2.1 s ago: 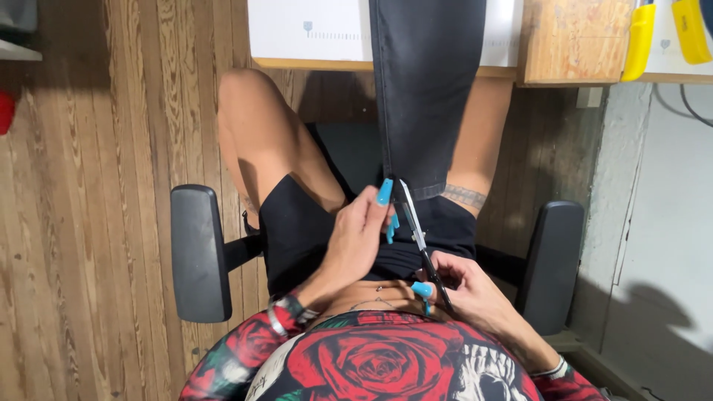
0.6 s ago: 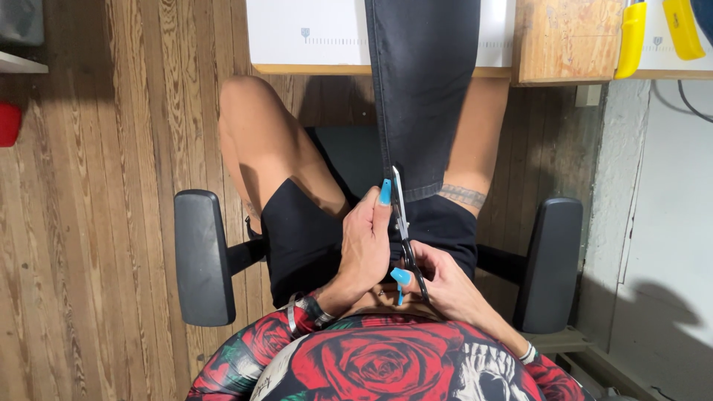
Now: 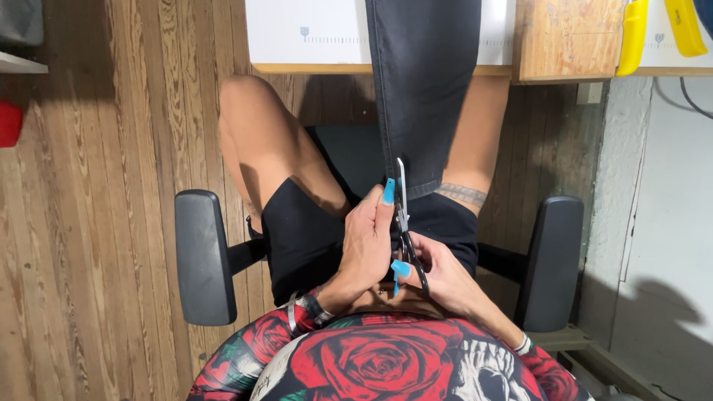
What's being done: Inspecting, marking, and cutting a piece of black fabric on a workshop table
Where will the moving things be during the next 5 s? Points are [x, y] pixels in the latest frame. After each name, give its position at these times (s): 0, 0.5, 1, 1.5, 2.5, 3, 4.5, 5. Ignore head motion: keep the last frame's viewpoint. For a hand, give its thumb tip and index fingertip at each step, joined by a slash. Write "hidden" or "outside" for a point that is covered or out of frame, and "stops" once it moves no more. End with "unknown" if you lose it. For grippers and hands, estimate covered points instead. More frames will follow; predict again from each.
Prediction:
black-handled scissors: [403, 225] [403, 224] [400, 203] [397, 200] [397, 178] [394, 163] [392, 130] [391, 114]
black fabric trouser leg: [421, 87] [424, 69] [424, 65] [422, 64] [425, 52] [425, 40] [430, 31] [431, 27]
left hand: [387, 196]/[385, 222] [386, 197]/[386, 223] [382, 198]/[385, 223] [380, 197]/[383, 226] [384, 200]/[388, 228] [377, 199]/[387, 223] [378, 209]/[373, 238] [378, 210]/[374, 240]
right hand: [386, 267]/[395, 264] [380, 266]/[392, 272] [374, 243]/[388, 245] [374, 241]/[387, 247] [373, 216]/[388, 225] [369, 198]/[382, 212] [369, 167]/[381, 178] [367, 146]/[382, 163]

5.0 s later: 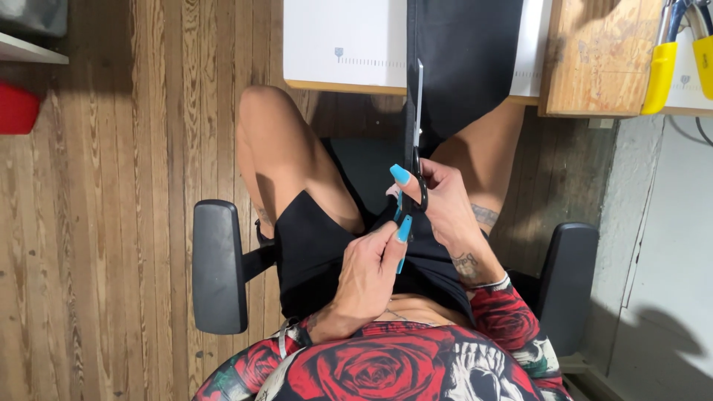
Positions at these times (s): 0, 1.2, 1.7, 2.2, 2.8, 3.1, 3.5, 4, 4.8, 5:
black-handled scissors: [417, 137] [413, 103] [415, 85] [422, 57] [418, 36] [415, 14] [418, 21] outside [657, 75] [643, 62]
black fabric trouser leg: [465, 58] [460, 53] [466, 32] [471, 13] outside outside outside outside outside outside
left hand: [398, 231]/[391, 260] [402, 236]/[389, 259] [406, 236]/[391, 260] [400, 235]/[384, 258] [395, 236]/[377, 259] [393, 240]/[372, 260] [393, 241]/[372, 264] [393, 243]/[375, 267] [385, 220]/[373, 238] [405, 219]/[396, 234]
right hand: [391, 167]/[403, 184] [389, 130]/[394, 160] [392, 112]/[398, 146] [397, 86]/[397, 129] [391, 63]/[395, 118] [394, 39]/[397, 105] [393, 45]/[405, 101] [395, 17]/[418, 79] [646, 132]/[687, 118] [638, 122]/[677, 90]

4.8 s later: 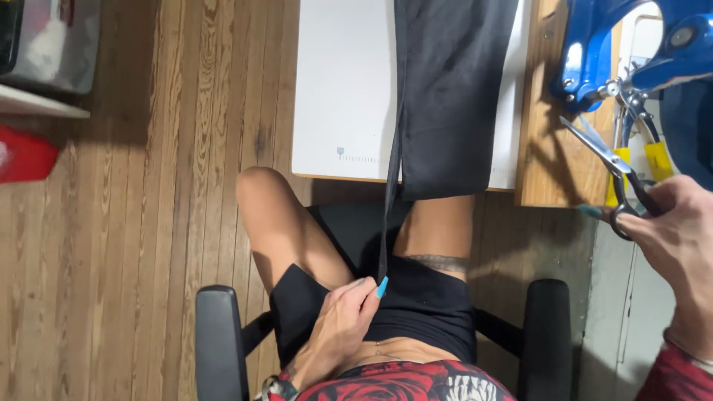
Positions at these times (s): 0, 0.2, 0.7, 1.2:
black-handled scissors: [616, 167] [604, 153] [602, 122] [602, 122]
black fabric trouser leg: [451, 95] [456, 91] [464, 84] [468, 68]
left hand: [377, 289]/[366, 307] [396, 289]/[387, 303] [379, 302]/[369, 315] [340, 170]/[335, 179]
right hand: [612, 212]/[647, 203] [606, 202]/[637, 176] [552, 143]/[537, 154] [393, 160]/[381, 179]

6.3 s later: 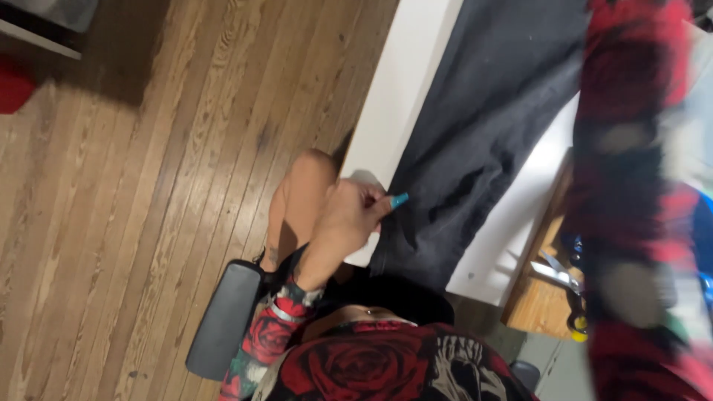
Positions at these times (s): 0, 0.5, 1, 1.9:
black fabric trouser leg: [474, 139] [468, 164] [451, 198] [448, 209]
left hand: [395, 200]/[388, 211] [399, 200]/[371, 226] [395, 229]/[353, 243] [359, 271]/[356, 292]

